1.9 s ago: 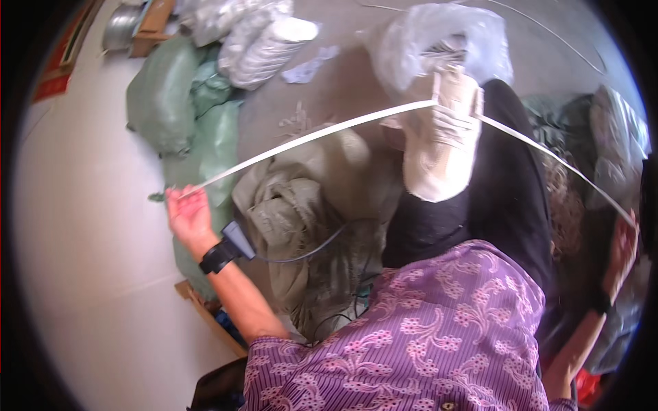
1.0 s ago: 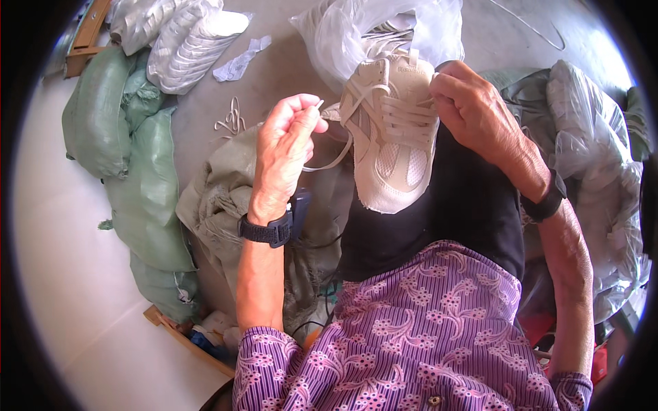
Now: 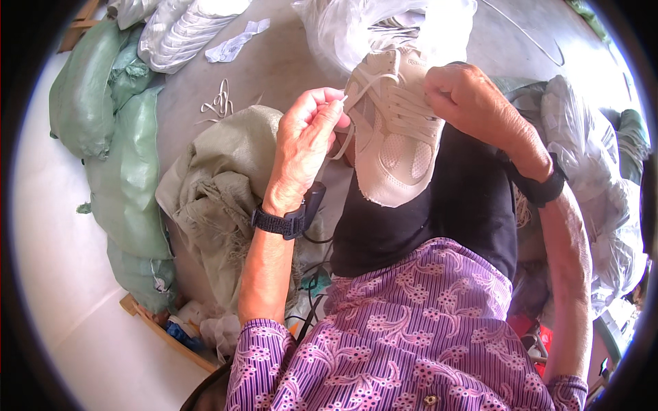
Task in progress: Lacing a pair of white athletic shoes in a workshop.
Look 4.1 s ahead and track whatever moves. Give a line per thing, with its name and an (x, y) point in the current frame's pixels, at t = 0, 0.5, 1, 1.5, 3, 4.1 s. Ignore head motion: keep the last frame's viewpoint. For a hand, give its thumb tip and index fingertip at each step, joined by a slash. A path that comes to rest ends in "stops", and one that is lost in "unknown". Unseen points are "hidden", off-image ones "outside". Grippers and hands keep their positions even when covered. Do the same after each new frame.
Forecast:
white athletic shoe upper: (396, 129) (403, 132) (405, 132) (411, 129) (415, 128) (418, 129)
flat white shoelace: (407, 103) (415, 106) (419, 108) (424, 100) (423, 102) (431, 108)
left hand: (338, 102)/(344, 97) (395, 87)/(396, 76) (409, 83)/(410, 78) (330, 43)/(323, 43) (410, 97)/(404, 98) (422, 93)/(417, 88)
right hand: (436, 94)/(439, 94) (446, 97)/(447, 90) (434, 92)/(438, 90) (499, 95)/(486, 91) (441, 99)/(440, 93) (454, 89)/(455, 86)

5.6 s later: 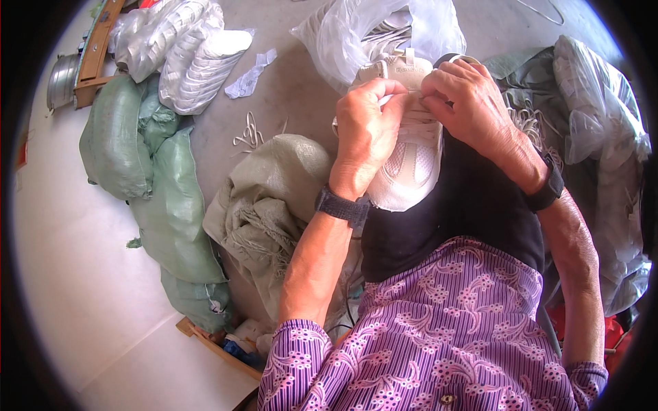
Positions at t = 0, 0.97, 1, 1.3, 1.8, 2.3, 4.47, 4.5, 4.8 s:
left hand: (405, 96)/(401, 94) (398, 90)/(394, 86) (397, 90)/(393, 85) (397, 88)/(394, 85) (401, 91)/(395, 87) (381, 103)/(376, 98) (408, 130)/(414, 122) (409, 131)/(413, 124) (407, 134)/(407, 127)
right hand: (431, 96)/(432, 93) (432, 86)/(429, 80) (432, 84)/(429, 78) (428, 80)/(425, 74) (433, 95)/(430, 88) (504, 81)/(503, 80) (431, 132)/(431, 123) (431, 132)/(430, 122) (431, 131)/(425, 120)

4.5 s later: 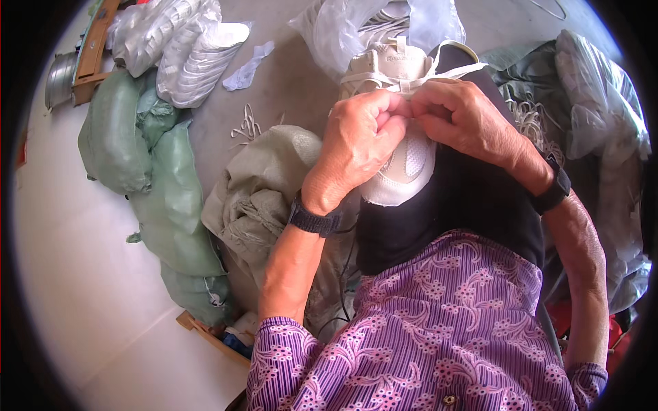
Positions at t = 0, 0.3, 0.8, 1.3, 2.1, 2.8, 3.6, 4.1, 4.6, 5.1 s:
white athletic shoe upper: (405, 132) (407, 133) (407, 138) (405, 135) (394, 126) stops
left hand: (401, 121)/(406, 114) (399, 124)/(399, 117) (408, 124)/(411, 117) (399, 120)/(398, 117) (376, 106)/(364, 108) (343, 85)/(347, 89) (379, 67)/(383, 60) (380, 82)/(377, 77) (331, 63)/(333, 67) (167, 77)/(169, 78)
right hand: (424, 122)/(423, 112) (424, 120)/(418, 110) (432, 125)/(427, 121) (434, 127)/(425, 115) (438, 104)/(437, 91) (457, 83)/(450, 71) (438, 86)/(431, 75) (491, 95)/(491, 93) (522, 108)/(525, 103) (573, 144)/(575, 140)

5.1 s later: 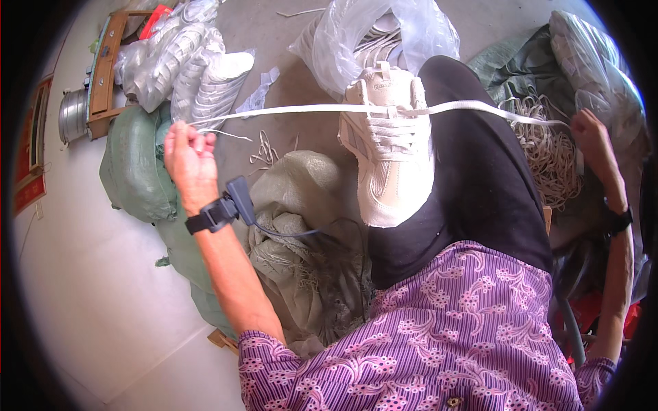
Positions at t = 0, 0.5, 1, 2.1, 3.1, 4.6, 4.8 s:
white athletic shoe upper: (392, 147) (396, 153) stops
flat white shoelace: (393, 115) (397, 123) (401, 121) (398, 120) (404, 129) (394, 131) (393, 129)
left hand: (179, 121)/(181, 121) (254, 85)/(251, 80) (338, 100)/(355, 114) (237, 137)/(240, 129) (379, 136)/(379, 129) (379, 107)/(374, 92) (378, 107)/(373, 92)
right hand: (578, 132)/(579, 128) (447, 128)/(450, 125) (503, 122)/(503, 121) (580, 136)/(575, 129) (440, 124)/(428, 116) (417, 127)/(420, 123) (419, 126)/(425, 122)

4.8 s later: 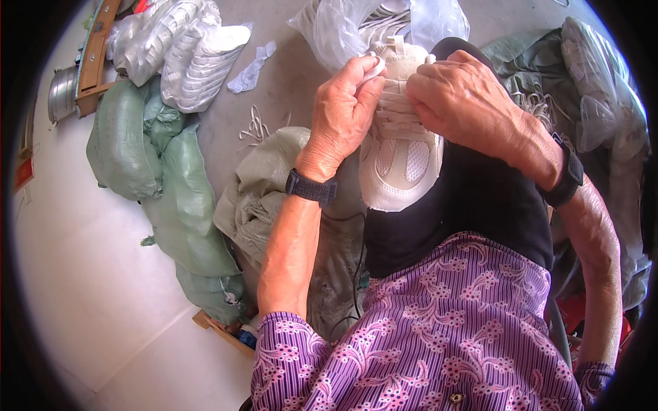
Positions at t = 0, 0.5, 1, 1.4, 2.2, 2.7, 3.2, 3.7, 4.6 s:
left hand: (382, 77)/(377, 62) (384, 77)/(378, 62) (389, 79)/(379, 61) (383, 90)/(377, 80) (369, 95)/(364, 85) (364, 74)/(365, 60) (260, 88)/(294, 91) (147, 195)/(162, 183) (146, 228)/(147, 217)
right hand: (426, 101)/(432, 98) (427, 105)/(431, 101) (436, 112)/(437, 100) (459, 88)/(461, 84) (450, 98)/(458, 96) (446, 104)/(450, 95) (492, 105)/(501, 101) (609, 165)/(609, 168) (448, 89)/(445, 78)

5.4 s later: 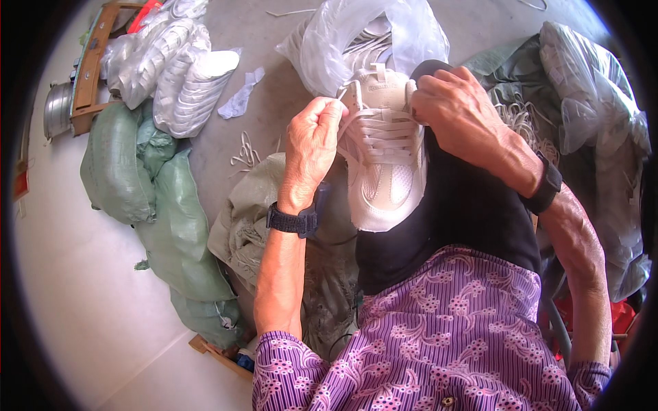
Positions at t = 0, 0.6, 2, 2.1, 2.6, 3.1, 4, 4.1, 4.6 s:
flat white shoelace: (385, 125) (384, 125) (387, 135) (388, 134) (382, 115) (383, 110) (396, 136) (397, 136) (386, 129)
left hand: (337, 102)/(345, 112) (345, 120)/(342, 137) (347, 118)/(349, 131) (350, 116)/(351, 130) (269, 125)/(285, 116) (294, 116)/(303, 103) (398, 114)/(396, 123) (399, 116)/(397, 123) (369, 83)/(370, 84)
right hand: (428, 113)/(426, 109) (421, 107)/(424, 104) (365, 104)/(361, 108) (365, 105)/(361, 109) (462, 57)/(462, 54) (520, 72)/(521, 71) (416, 118)/(420, 113) (417, 118)/(422, 115) (396, 112)/(398, 109)

